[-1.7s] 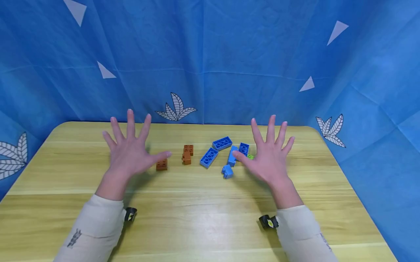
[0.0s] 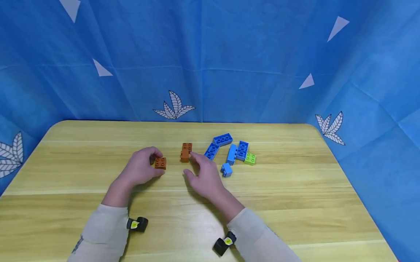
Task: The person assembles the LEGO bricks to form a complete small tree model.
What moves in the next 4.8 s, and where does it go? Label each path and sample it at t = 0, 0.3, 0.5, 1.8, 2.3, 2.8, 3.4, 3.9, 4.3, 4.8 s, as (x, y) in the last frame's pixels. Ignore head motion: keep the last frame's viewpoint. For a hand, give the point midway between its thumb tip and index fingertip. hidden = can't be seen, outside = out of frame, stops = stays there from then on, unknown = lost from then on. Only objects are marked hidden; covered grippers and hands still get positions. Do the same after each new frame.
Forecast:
brown square brick: (160, 163) (161, 162) (162, 161) (182, 160) (187, 161) (188, 162) stops
brown square brick: (185, 156) (185, 156) (184, 156) (190, 164) (190, 167) stops
left hand: (165, 163) (166, 162) (167, 160) (187, 161) (193, 162) (194, 163) (194, 163) (182, 150) (189, 146) (188, 146)

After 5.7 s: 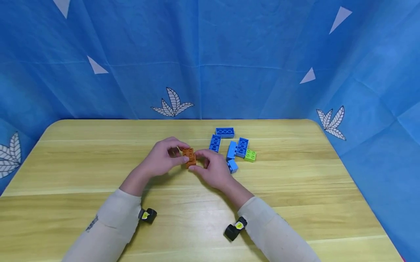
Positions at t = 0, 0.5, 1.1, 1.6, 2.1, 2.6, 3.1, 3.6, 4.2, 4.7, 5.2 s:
brown square brick: (190, 162) (191, 161) (193, 162) (203, 163) (212, 164) (213, 165) (211, 164) (210, 164) stops
brown square brick: (190, 166) (190, 165) (192, 165) (204, 166) (211, 168) (212, 168) (210, 168) (210, 167) stops
brown square brick: (188, 154) (190, 155) (192, 155) (203, 156) (213, 158) stops
long blue brick: (215, 143) (215, 143) (215, 143) (215, 143) (215, 143) (213, 144) (195, 144) (191, 142) (192, 151) (197, 153) (197, 153)
small blue square brick: (232, 166) (232, 166) (232, 166) (242, 166) (250, 164) stops
left hand: (191, 154) (194, 155) (197, 154) (205, 154) (211, 143) (211, 145) (197, 146) (192, 138) (199, 150) (204, 152) (204, 153)
right hand: (193, 161) (193, 160) (195, 160) (204, 162) (214, 162) (214, 163) (213, 163) (212, 163) (209, 162) stops

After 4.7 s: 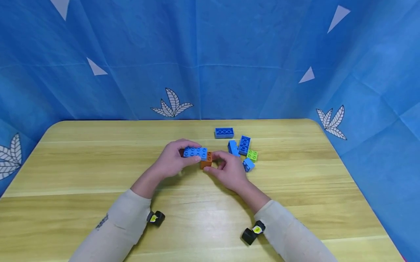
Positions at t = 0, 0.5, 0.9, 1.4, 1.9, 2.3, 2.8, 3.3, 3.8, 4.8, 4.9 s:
long blue brick: (233, 148) (233, 148) (233, 148) (233, 148) (233, 149) (231, 150) (228, 152) (220, 154) stops
small blue square brick: (249, 164) (249, 164) (249, 164) (262, 162) stops
lime green square brick: (252, 155) (252, 155) (252, 155) (252, 155) (255, 151) (255, 151) (255, 151) (255, 151) (255, 151) (258, 152) (261, 151)
right hand: (207, 163) (208, 162) (212, 164) (236, 164) (235, 154) (234, 154) (234, 154) (223, 154) (219, 153) (229, 150) (231, 147)

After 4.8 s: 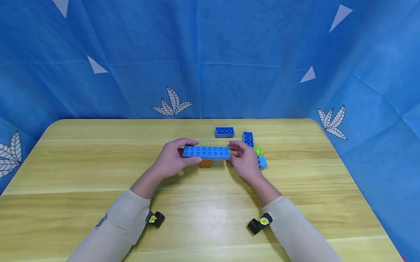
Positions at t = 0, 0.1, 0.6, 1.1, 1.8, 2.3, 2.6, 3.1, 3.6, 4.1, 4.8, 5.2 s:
long blue brick: (224, 132) (224, 132) (224, 132) (218, 135) (223, 134) (227, 133) (229, 131) (218, 135) (203, 145) (201, 147) stops
right hand: (230, 149) (231, 147) (229, 133) (224, 135) (229, 131) (232, 131) (233, 132) (226, 138) (213, 145) (210, 149) stops

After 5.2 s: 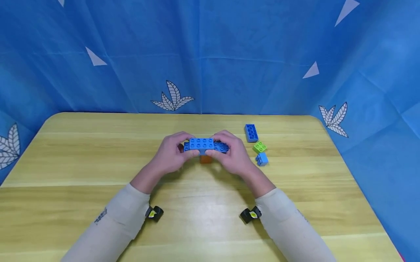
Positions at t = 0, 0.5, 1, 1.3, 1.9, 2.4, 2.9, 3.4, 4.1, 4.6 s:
small blue square brick: (262, 159) (262, 159) (261, 158) (264, 159) (263, 159) (256, 158) (245, 150) (229, 143) (220, 144) (220, 144)
right hand: (208, 146) (224, 151) (248, 159) (259, 157) (260, 158) (257, 157) (245, 151) (230, 146) (219, 144) (219, 146)

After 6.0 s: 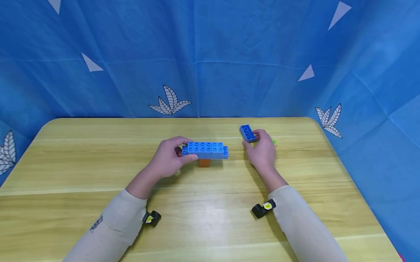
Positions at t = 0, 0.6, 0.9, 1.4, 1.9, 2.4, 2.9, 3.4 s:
long blue brick: (248, 133) (246, 136) (243, 135) (238, 134) (220, 140) (207, 142) stops
left hand: (198, 150) (198, 150) (198, 150) (198, 150) (198, 150) (198, 150) (200, 141) (201, 144)
right hand: (250, 136) (252, 133) (249, 133) (243, 137) (226, 141) (214, 143) (211, 145) (211, 147)

